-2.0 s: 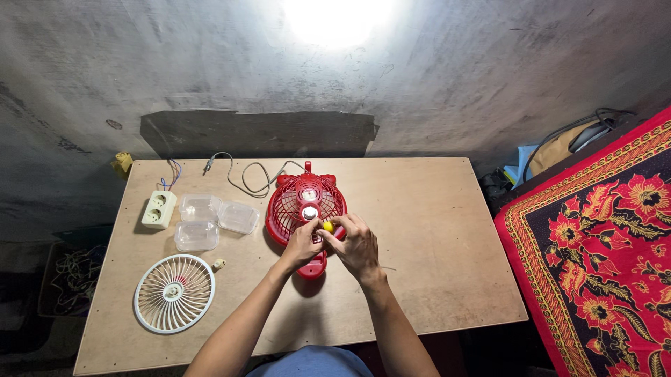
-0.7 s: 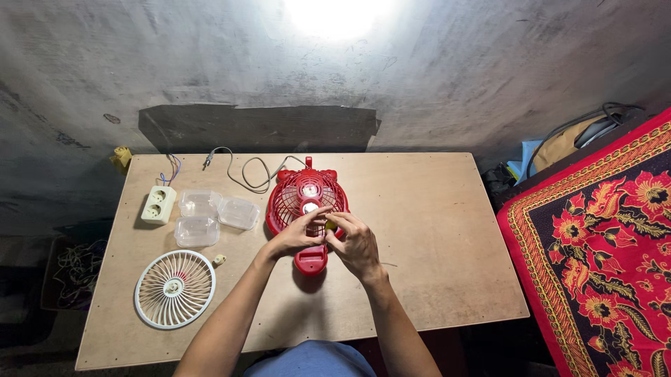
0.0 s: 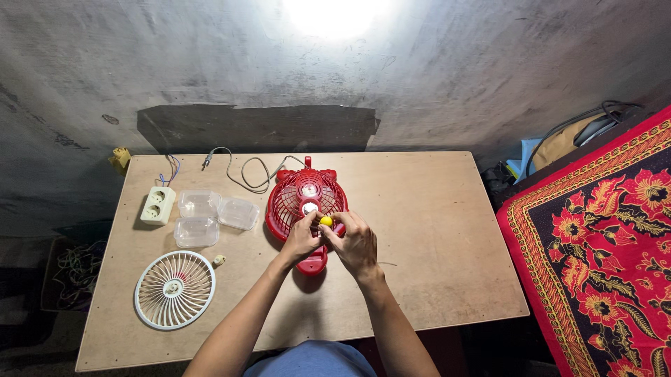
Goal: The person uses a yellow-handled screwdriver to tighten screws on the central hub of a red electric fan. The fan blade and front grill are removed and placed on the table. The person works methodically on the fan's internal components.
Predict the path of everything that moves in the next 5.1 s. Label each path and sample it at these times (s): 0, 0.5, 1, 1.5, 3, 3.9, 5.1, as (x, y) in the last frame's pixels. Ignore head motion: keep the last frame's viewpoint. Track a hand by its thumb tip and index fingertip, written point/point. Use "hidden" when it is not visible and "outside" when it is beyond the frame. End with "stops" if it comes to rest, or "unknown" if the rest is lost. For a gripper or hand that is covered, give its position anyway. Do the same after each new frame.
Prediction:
yellow-handled screwdriver: (325, 223) (326, 225) (330, 224) (328, 224) (327, 226) (328, 226) (344, 217)
right hand: (322, 227)/(333, 218) (330, 232)/(330, 213) (327, 227)/(333, 216) (324, 234)/(328, 209) (328, 232)/(329, 213) (327, 231)/(325, 214) (349, 214)/(352, 196)

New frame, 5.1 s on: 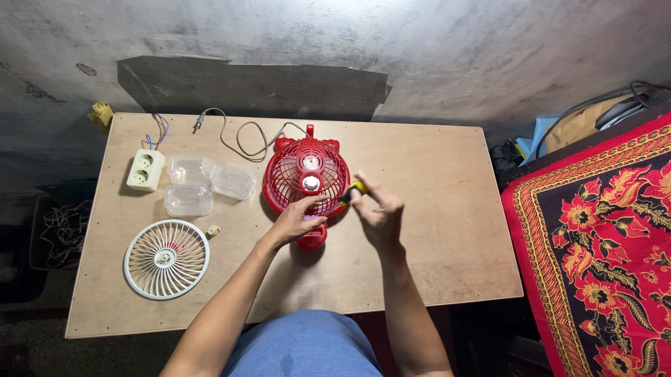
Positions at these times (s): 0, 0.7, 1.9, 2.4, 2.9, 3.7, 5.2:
yellow-handled screwdriver: (348, 195) (365, 184) (354, 175) (335, 188) (334, 181) (343, 181) (339, 185)
left hand: (325, 220)/(325, 195) (325, 213)/(330, 203) (313, 199)/(312, 178) (330, 206)/(334, 182) (336, 200)/(335, 188) (337, 203)/(342, 177) (336, 199)/(342, 186)
right hand: (354, 192)/(358, 173) (372, 178)/(390, 159) (346, 179)/(359, 158) (334, 197)/(334, 173) (332, 182)/(340, 180) (341, 182)/(348, 179) (340, 192)/(333, 174)

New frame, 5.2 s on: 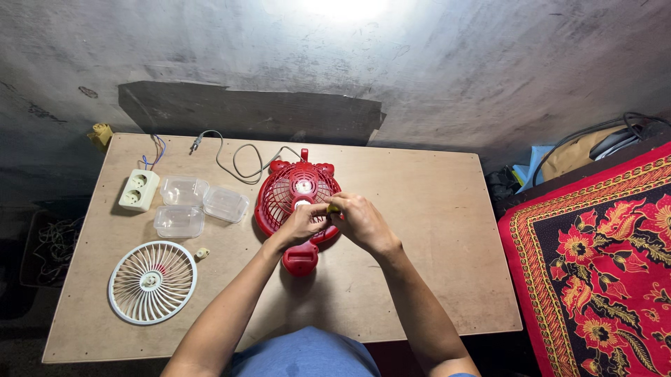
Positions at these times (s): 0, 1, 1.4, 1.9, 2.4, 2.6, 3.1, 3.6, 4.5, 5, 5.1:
right hand: (332, 217)/(325, 199) (329, 216)/(326, 206) (324, 202)/(333, 188) (329, 207)/(331, 201) (323, 209)/(330, 190) (323, 204)/(339, 201) (328, 214)/(325, 202) (320, 204)/(339, 204) (325, 203)/(340, 193) (328, 214)/(324, 199) (327, 211)/(323, 196)

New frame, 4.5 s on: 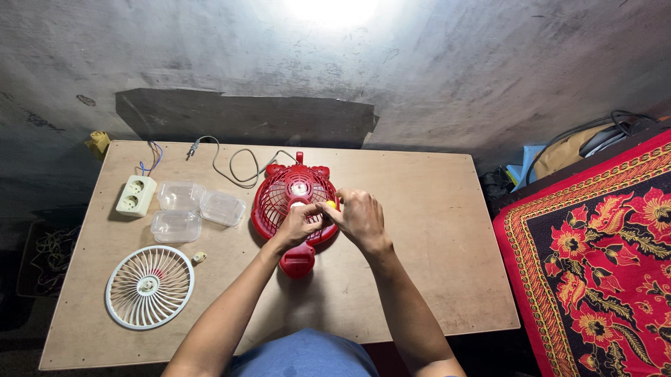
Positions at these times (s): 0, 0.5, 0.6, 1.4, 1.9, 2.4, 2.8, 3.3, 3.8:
left hand: (325, 221)/(329, 211) (320, 229)/(328, 204) (319, 226)/(332, 211) (318, 229)/(329, 207) (329, 221)/(331, 208) (324, 228)/(330, 201) (322, 224)/(329, 209) (326, 228)/(332, 193) (319, 223)/(324, 208)
right hand: (323, 205)/(337, 195) (326, 216)/(322, 202) (325, 213)/(321, 199) (327, 214)/(322, 200) (323, 204)/(340, 202) (329, 211)/(322, 201) (321, 205)/(339, 196) (327, 214)/(323, 200) (317, 206)/(332, 200)

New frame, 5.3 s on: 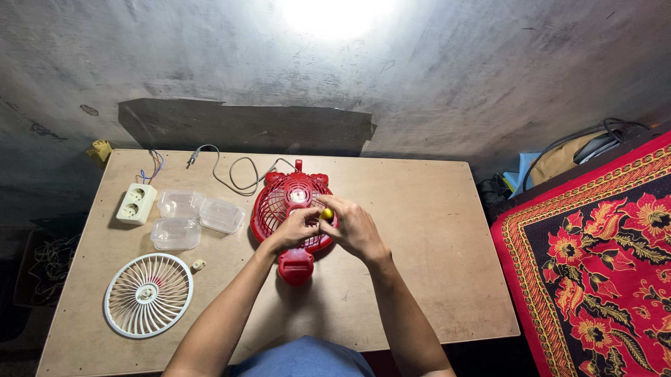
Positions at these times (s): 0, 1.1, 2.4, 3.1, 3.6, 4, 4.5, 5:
left hand: (321, 230)/(328, 220) (317, 227)/(324, 216) (320, 235)/(326, 205) (320, 228)/(324, 214) (317, 229)/(327, 218) (319, 230)/(323, 215) (319, 232)/(330, 220) (325, 227)/(324, 214)
right hand: (319, 220)/(316, 197) (317, 215)/(330, 205) (322, 219)/(319, 204) (319, 213)/(328, 210) (322, 226)/(319, 202) (316, 214)/(328, 209) (320, 227)/(317, 209) (318, 212)/(328, 208)

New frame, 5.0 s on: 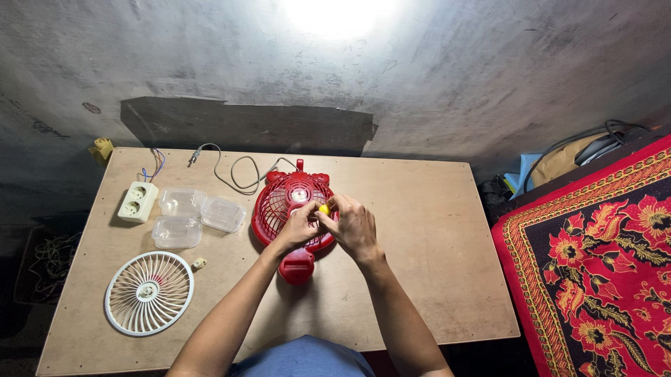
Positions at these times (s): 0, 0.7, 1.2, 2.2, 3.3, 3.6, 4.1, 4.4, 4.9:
right hand: (319, 212)/(329, 207) (316, 216)/(331, 207) (322, 225)/(318, 208) (324, 219)/(321, 204) (323, 215)/(327, 196) (320, 213)/(332, 205) (322, 221)/(318, 201) (317, 213)/(330, 205) (324, 220)/(323, 205)

